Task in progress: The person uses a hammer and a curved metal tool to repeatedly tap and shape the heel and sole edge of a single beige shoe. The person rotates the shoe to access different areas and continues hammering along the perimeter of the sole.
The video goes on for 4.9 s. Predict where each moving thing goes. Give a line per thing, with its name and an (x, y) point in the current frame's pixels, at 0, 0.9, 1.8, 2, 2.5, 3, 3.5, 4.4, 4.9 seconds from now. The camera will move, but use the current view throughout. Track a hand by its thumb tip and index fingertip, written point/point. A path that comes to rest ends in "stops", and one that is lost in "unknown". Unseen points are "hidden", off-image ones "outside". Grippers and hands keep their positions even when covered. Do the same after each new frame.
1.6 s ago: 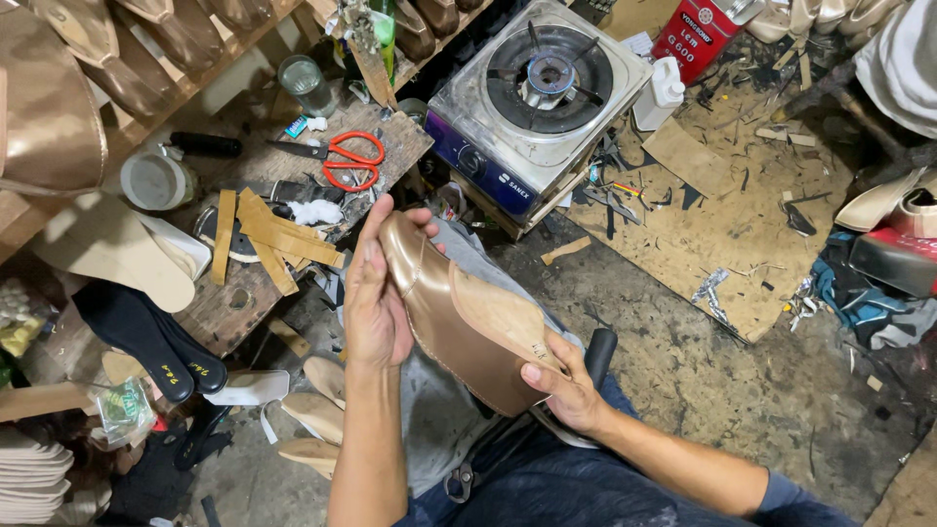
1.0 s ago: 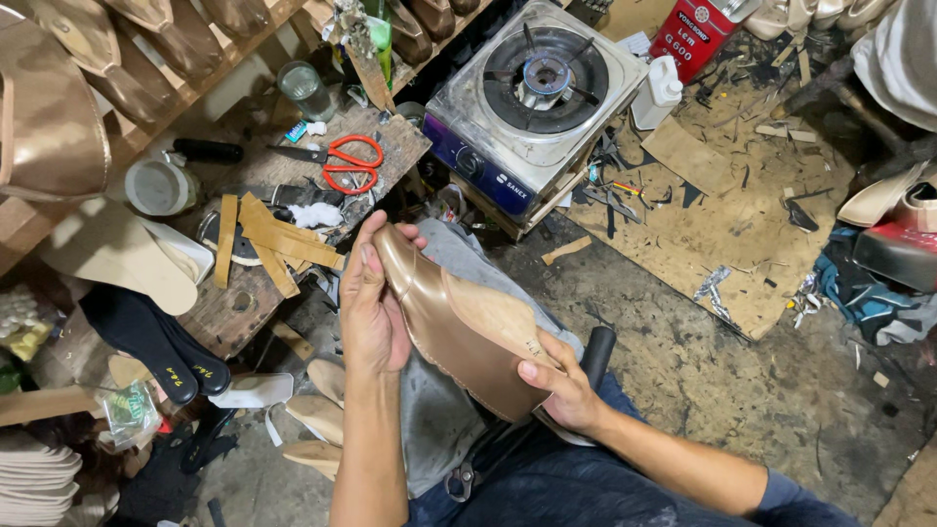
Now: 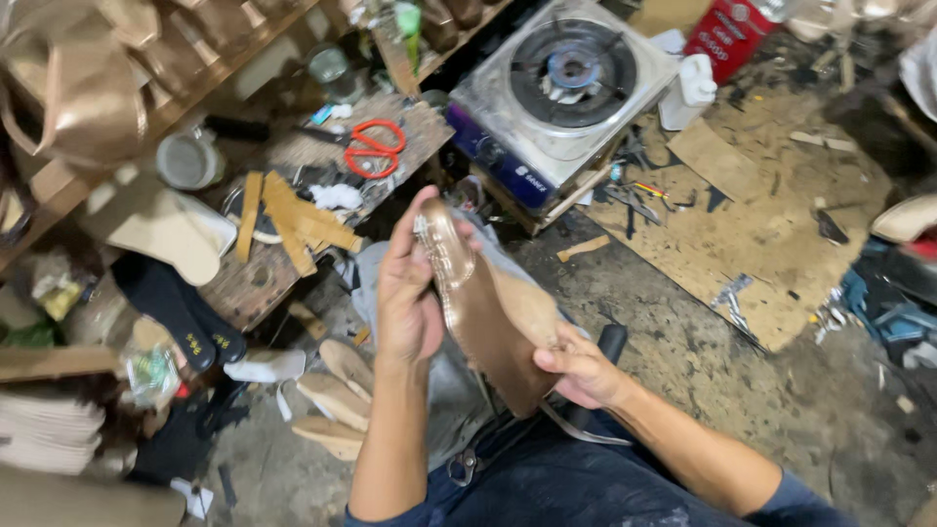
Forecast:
bronze-beige shoe on wooden last: (486, 312) (527, 292) (526, 300) (526, 302) (522, 311) (468, 271) (443, 282) (449, 280) (457, 283)
left hand: (422, 253)/(428, 189) (469, 243)/(466, 209) (481, 251)/(472, 193) (489, 271)/(472, 196) (474, 246)/(476, 212) (415, 258)/(427, 222) (449, 288)/(436, 249) (464, 276)/(446, 247) (405, 272)/(409, 238)
right hand: (542, 355)/(514, 312) (570, 347)/(555, 304) (582, 350)/(528, 308) (583, 348)/(550, 300) (578, 348)/(525, 312) (546, 237)/(526, 204) (473, 278)/(468, 249) (492, 265)/(466, 257) (532, 253)/(525, 187)

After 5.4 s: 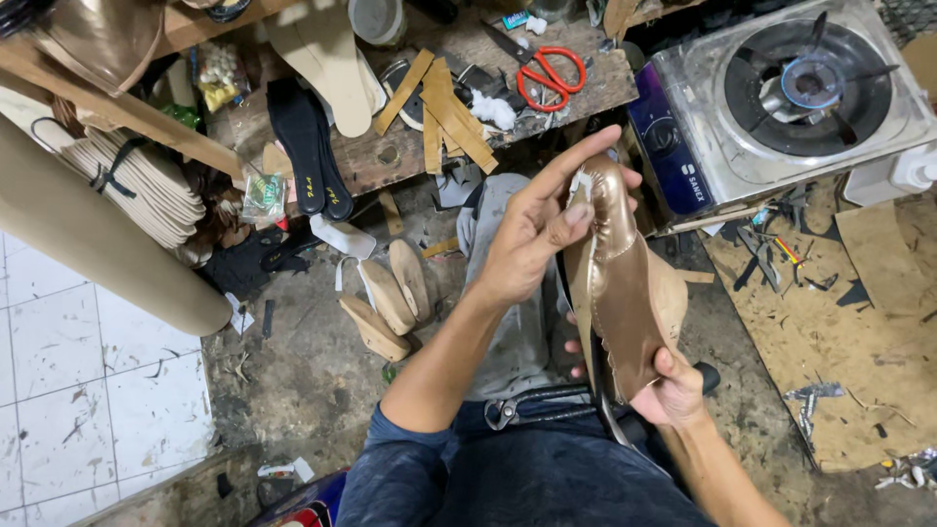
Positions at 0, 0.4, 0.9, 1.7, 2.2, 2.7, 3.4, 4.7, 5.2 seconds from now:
bronze-beige shoe on wooden last: (618, 285) (617, 288) (618, 285) (600, 290) (603, 293) (603, 300) (610, 308) (591, 216) (584, 216)
left hand: (583, 213)/(605, 147) (588, 214)/(601, 154) (578, 219)/(601, 145) (546, 142)/(598, 188) (552, 150)/(587, 202) (555, 144)/(602, 202) (572, 175)/(636, 233) (565, 257)/(562, 196) (554, 254)/(556, 195)
right hand: (665, 354)/(602, 296) (662, 354)/(604, 291) (654, 363)/(607, 297) (635, 358)/(630, 304) (640, 357)/(629, 311) (658, 355)/(594, 313) (634, 341)/(584, 360) (559, 362)/(622, 265) (553, 362)/(607, 268)

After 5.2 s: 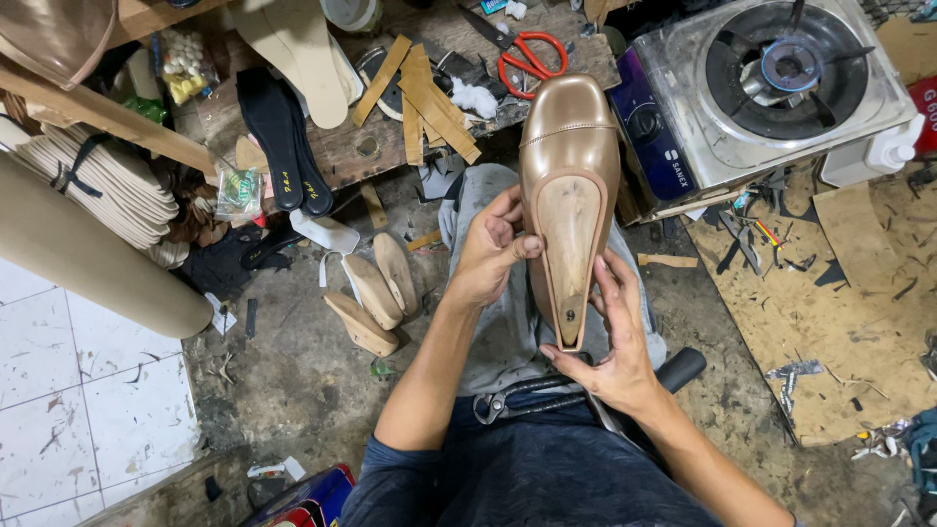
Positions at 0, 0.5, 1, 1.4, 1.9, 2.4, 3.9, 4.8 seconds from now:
bronze-beige shoe on wooden last: (570, 205) (572, 208) (571, 209) (571, 212) (569, 211) (538, 185) (560, 220) (539, 279)
left hand: (541, 244)/(541, 184) (548, 248)/(544, 186) (548, 247)/(543, 185) (547, 249)/(542, 187) (545, 243)/(542, 188) (505, 180)/(518, 168) (531, 236)/(530, 209) (560, 264)/(538, 183)
right hand: (542, 353)/(594, 257) (545, 351)/(595, 260) (544, 350)/(594, 260) (544, 350)/(593, 261) (545, 350)/(596, 259) (553, 336)/(583, 251) (563, 330)/(618, 321) (591, 244)/(585, 225)

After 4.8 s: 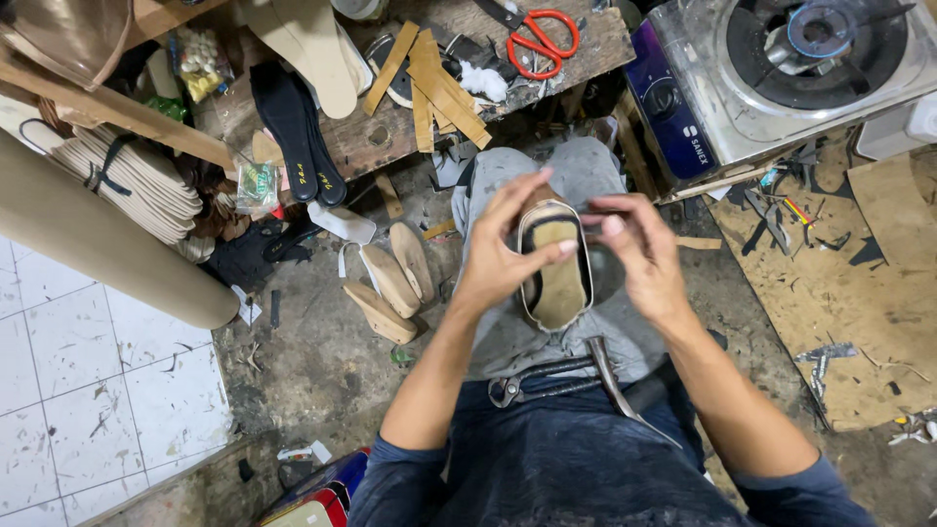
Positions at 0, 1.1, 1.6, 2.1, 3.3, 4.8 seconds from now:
bronze-beige shoe on wooden last: (553, 263) (552, 121) (551, 115) (565, 124) (573, 113) (547, 94)
black-handled lasting pincers: (542, 379) (683, 180) (589, 155) (656, 82) (676, 178) (609, 118)
left hand: (574, 248)/(550, 166) (577, 135)/(558, 47) (582, 152)/(587, 67) (590, 162)/(581, 80) (600, 155)/(611, 82) (559, 105)/(563, 30)
right hand: (606, 227)/(600, 207) (629, 207)/(673, 180) (630, 152)/(627, 141) (630, 132)/(653, 114) (642, 188)/(680, 200) (587, 130)/(619, 118)

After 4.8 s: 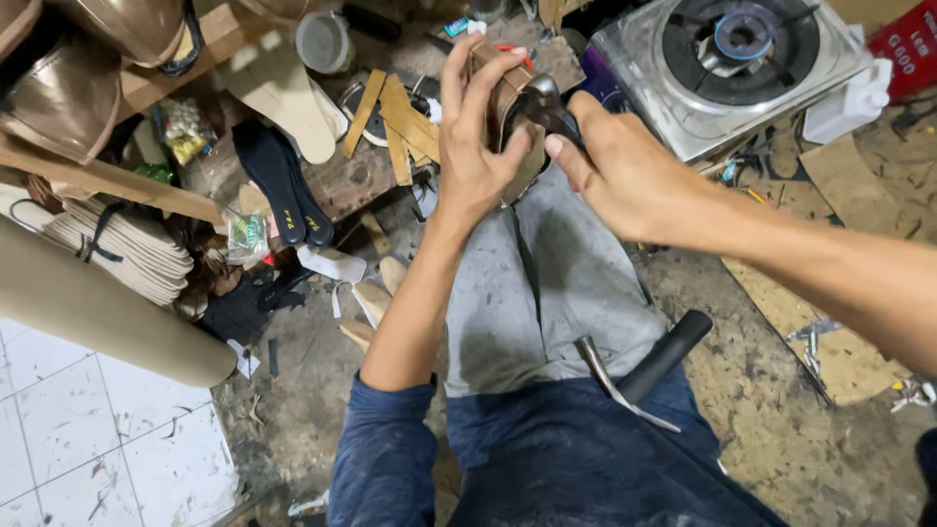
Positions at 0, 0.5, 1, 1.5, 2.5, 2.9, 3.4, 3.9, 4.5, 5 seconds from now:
bronze-beige shoe on wooden last: (509, 117) (511, 128) (533, 134) (506, 111) (506, 115) (511, 113) (507, 127) (526, 145) (552, 239) (504, 146)
black-handled lasting pincers: (565, 129) (597, 155) (648, 170) (545, 143) (539, 141) (558, 168) (562, 157) (574, 264) (575, 381) (575, 381)
left hand: (522, 126)/(515, 59) (527, 134)/(519, 75) (552, 168)/(558, 106) (506, 128)/(518, 71) (502, 133)/(512, 68) (497, 137)/(498, 51) (510, 153)/(510, 65) (531, 173)/(520, 86) (556, 252)/(511, 194) (518, 175)/(489, 99)
right hand: (549, 143)/(577, 130) (575, 170)/(573, 183) (588, 183)/(617, 190) (525, 159)/(547, 153) (524, 161)/(544, 154) (547, 183)/(538, 178) (542, 183)/(555, 181) (566, 272)/(566, 272) (593, 273)/(591, 230) (561, 326)/(562, 307)

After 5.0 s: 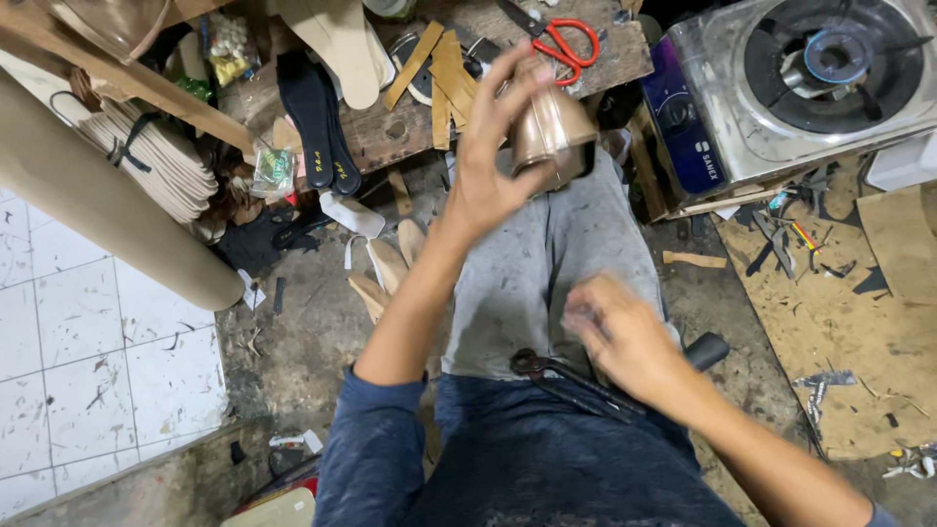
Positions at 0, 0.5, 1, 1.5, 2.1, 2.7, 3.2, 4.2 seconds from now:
bronze-beige shoe on wooden last: (550, 129) (573, 104) (586, 89) (576, 95) (572, 218) (566, 254) (518, 205) (561, 190)
black-handled lasting pincers: (571, 382) (592, 316) (642, 141) (609, 150) (565, 393) (565, 393) (565, 393) (586, 326)
left hand: (558, 162)/(546, 75) (586, 115)/(575, 34) (587, 124)/(604, 41) (555, 122)/(589, 42) (590, 250)/(546, 159) (582, 286)/(547, 245) (500, 246)/(435, 190) (561, 208)/(564, 166)
right hand: (567, 324)/(572, 306) (571, 340)/(583, 330) (617, 183)/(633, 170) (583, 184)/(596, 179) (589, 272)/(633, 232) (608, 292)/(607, 278) (584, 240)/(592, 171) (560, 331)/(573, 331)

